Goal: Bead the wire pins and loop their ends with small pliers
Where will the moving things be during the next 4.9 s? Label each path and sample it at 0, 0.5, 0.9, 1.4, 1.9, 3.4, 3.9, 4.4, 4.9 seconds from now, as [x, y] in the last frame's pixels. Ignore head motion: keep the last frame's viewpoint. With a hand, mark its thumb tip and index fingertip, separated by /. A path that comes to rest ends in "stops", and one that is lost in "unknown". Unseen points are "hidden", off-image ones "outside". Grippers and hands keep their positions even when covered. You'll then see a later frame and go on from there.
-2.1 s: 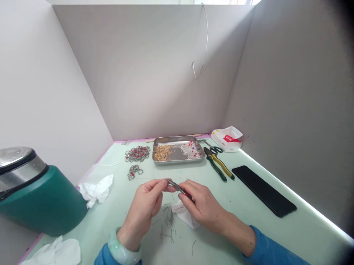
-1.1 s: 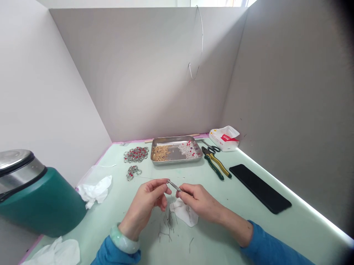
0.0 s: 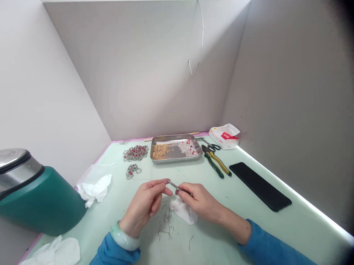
small black-handled pliers: [180, 190] [180, 190] [181, 189] [181, 190] [181, 190] [196, 199] stops
thin beaded wire pin: [165, 180] [166, 180] [166, 180] [166, 180] [166, 180] [180, 177] [175, 183] [176, 184] [179, 193]
left hand: [166, 184]/[171, 182] [167, 184]/[171, 182] [167, 184]/[172, 180] [167, 184]/[171, 184] [167, 183]/[172, 185] [177, 193]/[178, 185] [173, 182]/[179, 181] [174, 185]/[178, 188] [182, 194]/[187, 203]
right hand: [181, 192]/[188, 200] [181, 193]/[187, 201] [181, 192]/[183, 200] [180, 192]/[185, 200] [180, 192]/[185, 200] [188, 176]/[189, 181] [180, 185]/[180, 189] [183, 183]/[180, 185] [181, 189]/[182, 190]

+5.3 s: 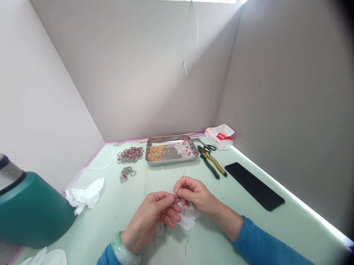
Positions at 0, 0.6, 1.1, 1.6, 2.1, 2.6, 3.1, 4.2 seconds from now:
left hand: [176, 195]/[181, 205] [176, 196]/[177, 199] [177, 200]/[174, 200] [178, 201]/[177, 201] [179, 206]/[177, 204] [178, 197]/[179, 204] [173, 193]/[173, 203] [173, 193]/[174, 198]

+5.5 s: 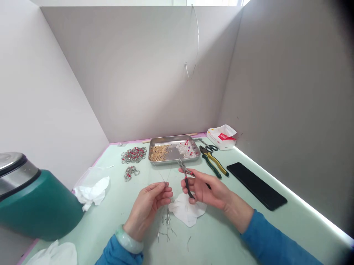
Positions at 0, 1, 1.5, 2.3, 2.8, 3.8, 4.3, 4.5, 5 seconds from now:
small black-handled pliers: [187, 179] [176, 191] [176, 192] [176, 195] [183, 190] [193, 204] stops
thin beaded wire pin: [165, 182] [163, 180] [162, 181] [162, 182] [167, 185] [176, 191] [175, 190] [177, 193] [182, 199]
left hand: [165, 185]/[169, 185] [162, 181]/[165, 181] [163, 182]/[166, 183] [161, 181]/[161, 181] [169, 186]/[169, 189] [176, 190]/[178, 193] [175, 190]/[175, 194] [179, 196]/[179, 200] [182, 199]/[186, 207]
right hand: [193, 170]/[182, 172] [178, 194]/[182, 205] [177, 195]/[180, 204] [177, 197]/[179, 205] [179, 194]/[181, 191] [180, 187]/[180, 191] [180, 189]/[177, 190] [181, 188]/[179, 189] [181, 192]/[182, 196]

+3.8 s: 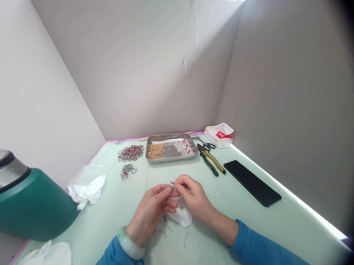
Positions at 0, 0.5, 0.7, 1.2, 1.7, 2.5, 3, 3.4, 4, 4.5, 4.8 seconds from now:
thin beaded wire pin: [173, 188] [172, 188] [174, 191] [179, 197] [179, 198] [171, 185] [174, 184] [176, 187] [175, 188] [173, 188] [176, 187]
left hand: [173, 188]/[175, 191] [172, 188]/[172, 192] [176, 194]/[176, 198] [179, 197]/[183, 205] [181, 205]/[184, 209] [172, 186]/[175, 192] [170, 186]/[180, 191] [174, 194]/[184, 193] [176, 194]/[179, 198] [173, 189]/[176, 187] [168, 184]/[180, 188]
right hand: [178, 185]/[177, 189] [177, 187]/[174, 188] [178, 186]/[176, 187] [178, 190]/[180, 194] [179, 193]/[180, 199] [175, 188]/[175, 188] [179, 184]/[177, 187] [180, 188]/[180, 189] [177, 184]/[177, 189] [175, 186]/[177, 191] [180, 187]/[182, 191]

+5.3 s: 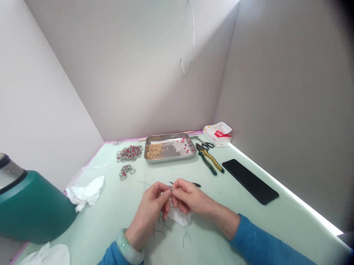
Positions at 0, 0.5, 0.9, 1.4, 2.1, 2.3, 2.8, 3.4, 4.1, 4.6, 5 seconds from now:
small black-handled pliers: [194, 185] [194, 185] [194, 185] [194, 185] [194, 185] [194, 185] [194, 185] [194, 185] [183, 190] [186, 191] [196, 175]
thin beaded wire pin: [171, 191] [171, 191] [171, 192] [171, 190] [171, 190] [171, 189] [171, 189] [170, 190] [163, 185] stops
left hand: [172, 189]/[171, 195] [173, 189]/[174, 192] [172, 189]/[172, 196] [170, 186]/[170, 197] [172, 190]/[173, 200] [171, 189]/[172, 200] [172, 189]/[172, 200] [170, 186]/[169, 197] [165, 184]/[168, 188] stops
right hand: [172, 191]/[175, 194] [174, 194]/[175, 194] [175, 196]/[175, 195] [173, 189]/[174, 188] [173, 187]/[176, 190] [173, 187]/[176, 190] [173, 188]/[176, 191] [173, 194]/[176, 197] [183, 191]/[185, 189] [186, 190]/[185, 188] [192, 176]/[192, 176]

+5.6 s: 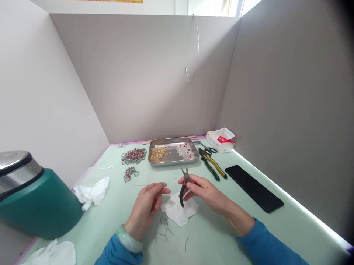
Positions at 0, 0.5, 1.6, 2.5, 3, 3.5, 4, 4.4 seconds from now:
small black-handled pliers: [186, 183] [190, 190] [174, 198] [173, 194] [174, 194] [174, 194] [174, 195] [177, 197]
thin beaded wire pin: [163, 185] [161, 182] [162, 182] [162, 183] [163, 182] [164, 183] [164, 183] [154, 178]
left hand: [163, 183]/[167, 186] [163, 181]/[165, 186] [163, 181]/[165, 183] [163, 182]/[167, 182] [164, 182]/[169, 183] [163, 181]/[169, 182] [165, 182]/[169, 184] [156, 176]/[159, 178]
right hand: [187, 183]/[180, 184] [189, 187]/[182, 196] [173, 198]/[169, 205] [175, 196]/[176, 206] [175, 195]/[176, 206] [175, 197]/[176, 206] [175, 197]/[177, 206] [181, 198]/[181, 205]

